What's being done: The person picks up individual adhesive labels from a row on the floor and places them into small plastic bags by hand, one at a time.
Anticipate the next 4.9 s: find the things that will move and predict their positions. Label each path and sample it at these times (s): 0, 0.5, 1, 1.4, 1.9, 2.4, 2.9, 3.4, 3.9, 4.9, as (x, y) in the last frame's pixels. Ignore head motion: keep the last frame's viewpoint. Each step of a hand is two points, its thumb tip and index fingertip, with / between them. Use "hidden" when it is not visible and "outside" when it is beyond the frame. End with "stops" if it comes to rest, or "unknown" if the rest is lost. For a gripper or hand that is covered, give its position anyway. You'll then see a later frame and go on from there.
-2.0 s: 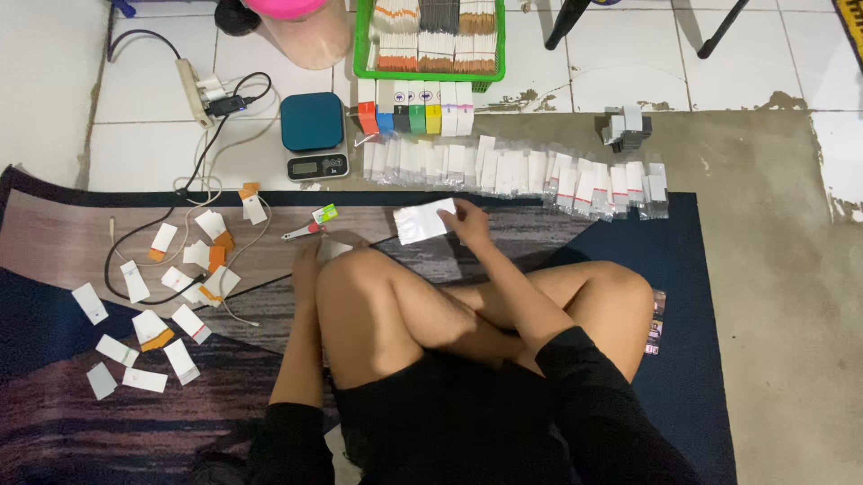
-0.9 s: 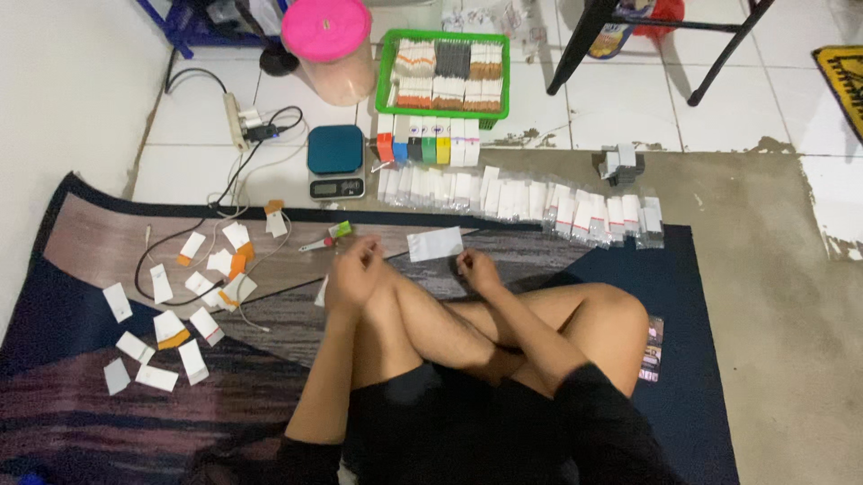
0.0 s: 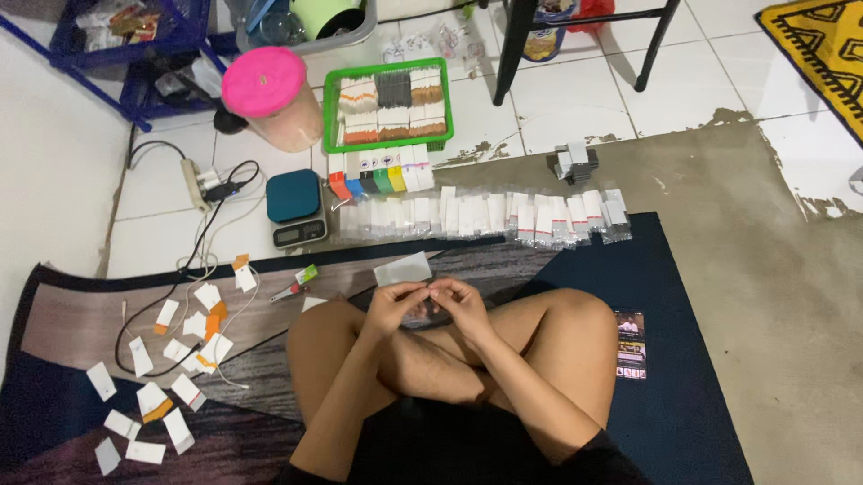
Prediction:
small clear plastic bag: (425, 307) (428, 311) (426, 308) (552, 329) (519, 156) (518, 243) (498, 250) (446, 253) (437, 263) (443, 233)
left hand: (426, 292)/(426, 287) (431, 299)/(432, 302) (428, 292)/(433, 291) (396, 409)/(450, 396) outside (430, 249)/(452, 276) (396, 269)/(389, 256) (417, 249)/(417, 245) (429, 243)/(431, 248) (445, 213)/(447, 220)
right hand: (432, 291)/(430, 285) (434, 298)/(429, 291) (435, 295)/(428, 288) (519, 290)/(516, 286) (514, 132)/(527, 111) (515, 222)/(513, 214) (492, 231)/(492, 224) (461, 241)/(463, 234) (454, 245)/(454, 245) (575, 162)/(585, 161)

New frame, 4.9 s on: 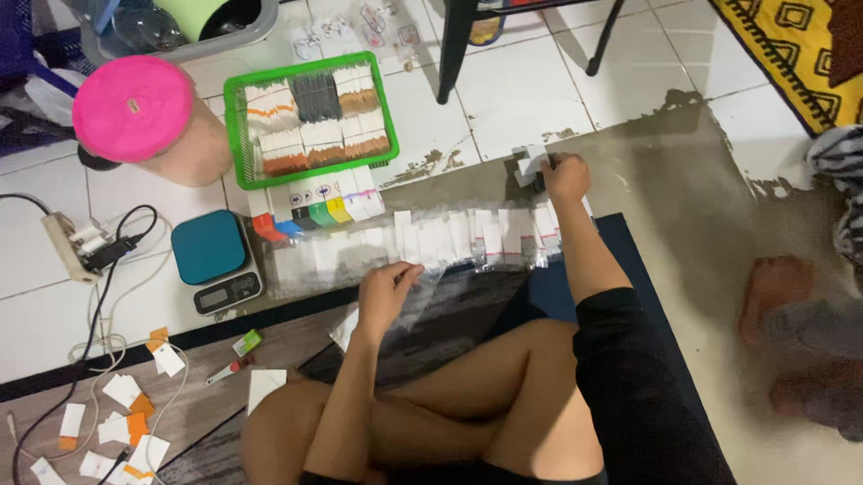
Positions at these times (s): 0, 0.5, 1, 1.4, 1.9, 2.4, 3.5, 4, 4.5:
small clear plastic bag: (418, 295) (408, 291) (408, 301) (418, 294) (413, 291) (399, 291) (401, 270) (408, 264) (422, 250)
white label card with black end: hidden (536, 163) (440, 229) (429, 240) (414, 254) (400, 291) (401, 269) (408, 264) (422, 250)
left hand: (418, 272)/(421, 277) (405, 262)/(411, 271) (406, 273)/(409, 274) (412, 272)/(415, 272) (406, 274)/(403, 270) (400, 272)/(398, 270) (389, 269)/(390, 264) (402, 272)/(396, 268) (402, 272)/(390, 271)
right hand: (544, 166)/(554, 164) (535, 170)/(545, 166) (435, 236)/(441, 232) (427, 252)/(433, 252) (417, 257)/(422, 235) (410, 269)/(406, 269) (409, 268)/(411, 264) (415, 261)/(417, 256) (427, 258)/(429, 249)

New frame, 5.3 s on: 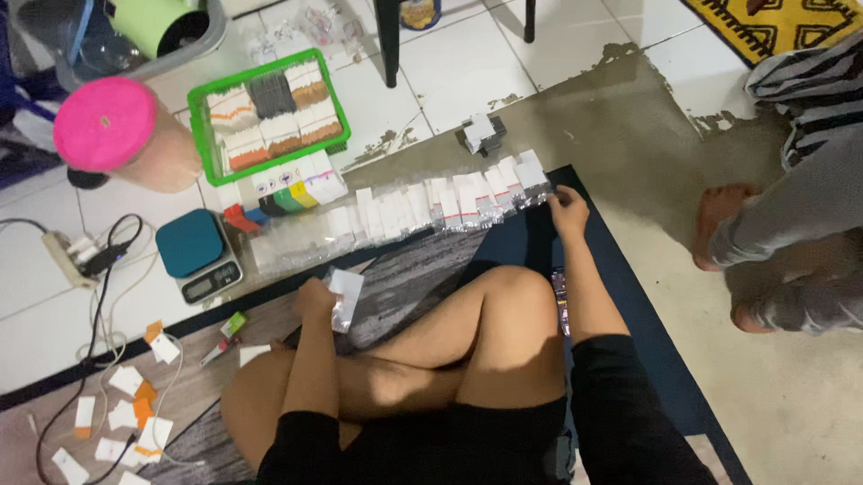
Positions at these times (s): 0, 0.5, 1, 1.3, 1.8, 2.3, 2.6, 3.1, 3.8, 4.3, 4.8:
small clear plastic bag: hidden (347, 278) (370, 306) (377, 301) (375, 250) (353, 228) (350, 220) (334, 245) (329, 263) (332, 271) (367, 257)
white label card with black end: hidden hidden hidden hidden hidden hidden (473, 121) (367, 209) (340, 240) (335, 259) (367, 257)
left hand: (342, 298)/(323, 294) (335, 268)/(336, 268) (368, 298)/(378, 301) (382, 278)/(382, 286) (382, 243)/(381, 242) (365, 234)/(362, 231) (358, 227)/(359, 224) (343, 252)/(346, 245) (342, 255)/(342, 246) (346, 253)/(345, 246) (368, 254)/(371, 249)
right hand: (549, 195)/(558, 187) (521, 223)/(520, 215) (376, 283)/(374, 280) (384, 270)/(390, 286) (452, 165)/(450, 163) (489, 129)/(487, 117) (480, 133)/(481, 127) (370, 218)/(380, 208) (343, 245)/(342, 232) (348, 262)/(339, 233) (388, 235)/(385, 232)

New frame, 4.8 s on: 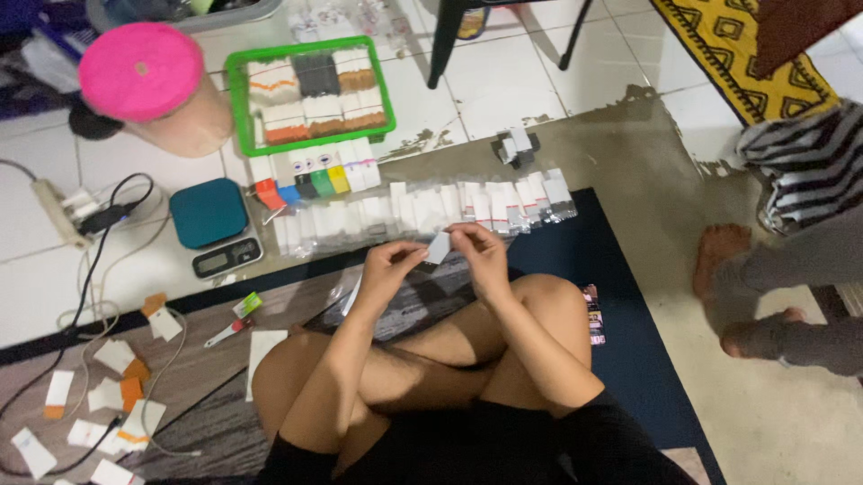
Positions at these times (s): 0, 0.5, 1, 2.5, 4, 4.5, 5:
small clear plastic bag: (437, 251) (554, 192) stops
white label card with black end: (437, 251) (554, 192) stops
small clear plastic bag: hidden hidden hidden (438, 251) (437, 211) (424, 236) (413, 243)
white label card with black end: hidden hidden hidden hidden (475, 146) (439, 191) (423, 211)
left hand: (425, 248)/(426, 244) (396, 257)/(383, 261) (350, 278)/(348, 284) (430, 242)/(426, 240) (424, 216)/(426, 212) (421, 223)/(420, 219) (416, 227)/(413, 225)
right hand: (453, 232)/(450, 229) (556, 204)/(562, 198) (559, 207)/(569, 199) (437, 241)/(437, 243) (466, 165)/(472, 164) (435, 200)/(440, 200) (434, 213)/(437, 208)

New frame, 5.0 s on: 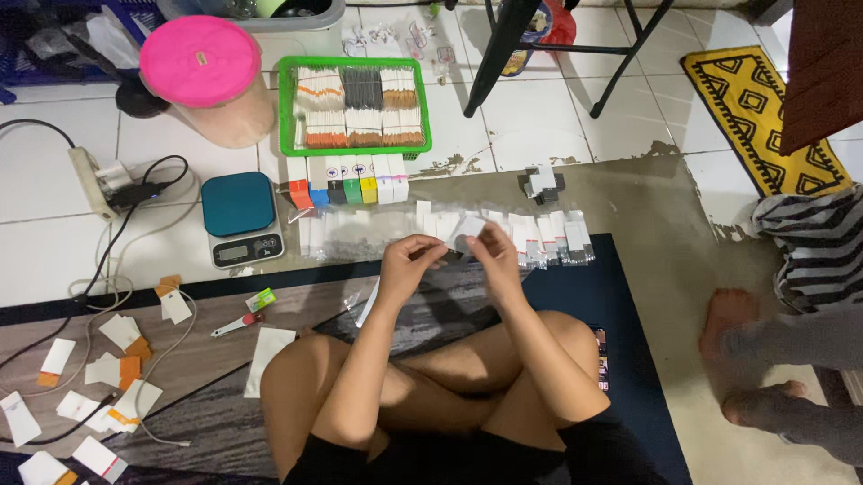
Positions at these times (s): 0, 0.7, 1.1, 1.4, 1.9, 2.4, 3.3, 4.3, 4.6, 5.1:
small clear plastic bag: (450, 264) (461, 257) (463, 265) (484, 267) (635, 226) (593, 241) stops
white label card with black end: (465, 234) (461, 255) (463, 265) (484, 267) (635, 229) (593, 241) stops
small clear plastic bag: hidden hidden hidden hidden hidden hidden (449, 296) (458, 271) (461, 261) (469, 245)
left hand: (448, 248)/(444, 245) (450, 251)/(449, 251) (455, 269)/(454, 265) (467, 272)/(463, 265) (406, 283)/(392, 281) (370, 293)/(356, 293) (454, 297)/(457, 293) (448, 260)/(451, 259) (456, 249)/(460, 251) (464, 240)/(465, 239)
right hand: (467, 237)/(470, 233) (478, 243)/(476, 241) (467, 260)/(468, 256) (468, 272)/(468, 269) (623, 234)/(629, 230) (592, 252)/(598, 242) (461, 283)/(460, 281) (508, 231)/(501, 228) (558, 186)/(553, 179) (556, 188)/(558, 181)

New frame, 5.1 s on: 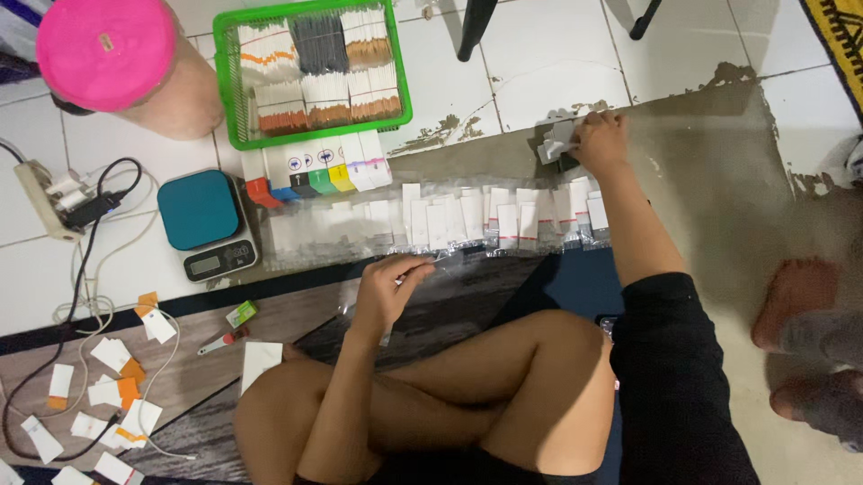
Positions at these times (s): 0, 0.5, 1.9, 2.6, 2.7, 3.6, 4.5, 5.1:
small clear plastic bag: (440, 272) (440, 299) (392, 315) (420, 285) (421, 282) (672, 187) (627, 224) (627, 224)
white label card with black end: (566, 135) (486, 249) (390, 314) (420, 286) (422, 285) (679, 190) (627, 224) (627, 224)
small clear plastic bag: hidden hidden hidden hidden hidden hidden (379, 297) (421, 309)
left hand: (433, 266)/(434, 264) (420, 290)/(432, 283) (398, 288)/(393, 283) (410, 284)/(409, 275) (409, 285)/(407, 275) (411, 279)/(396, 267) (358, 290)/(354, 292) (424, 301)/(425, 306)
right hand: (574, 149)/(577, 139) (463, 256)/(475, 245) (414, 300)/(408, 286) (429, 286)/(432, 284) (428, 283)/(434, 281) (679, 196)/(686, 186) (608, 243)/(610, 232) (431, 288)/(432, 286)

